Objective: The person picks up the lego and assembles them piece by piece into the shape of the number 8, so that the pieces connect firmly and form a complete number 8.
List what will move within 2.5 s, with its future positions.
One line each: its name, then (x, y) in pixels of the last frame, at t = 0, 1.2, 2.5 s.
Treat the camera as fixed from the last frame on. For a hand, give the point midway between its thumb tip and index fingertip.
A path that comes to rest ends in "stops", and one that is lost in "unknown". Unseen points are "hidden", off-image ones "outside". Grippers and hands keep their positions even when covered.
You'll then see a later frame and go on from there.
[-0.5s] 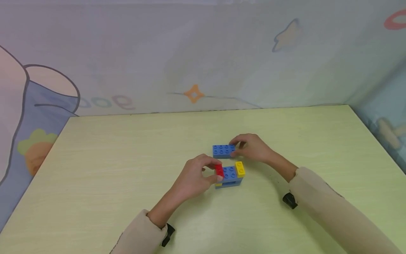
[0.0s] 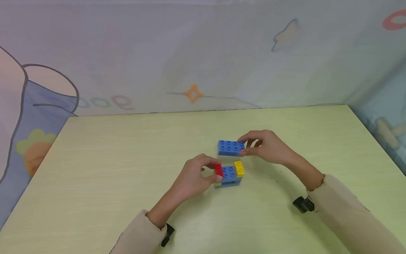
blue 2x4 lego brick: (231, 147) (231, 166) (230, 166)
right hand: (235, 148) (236, 163) (235, 164)

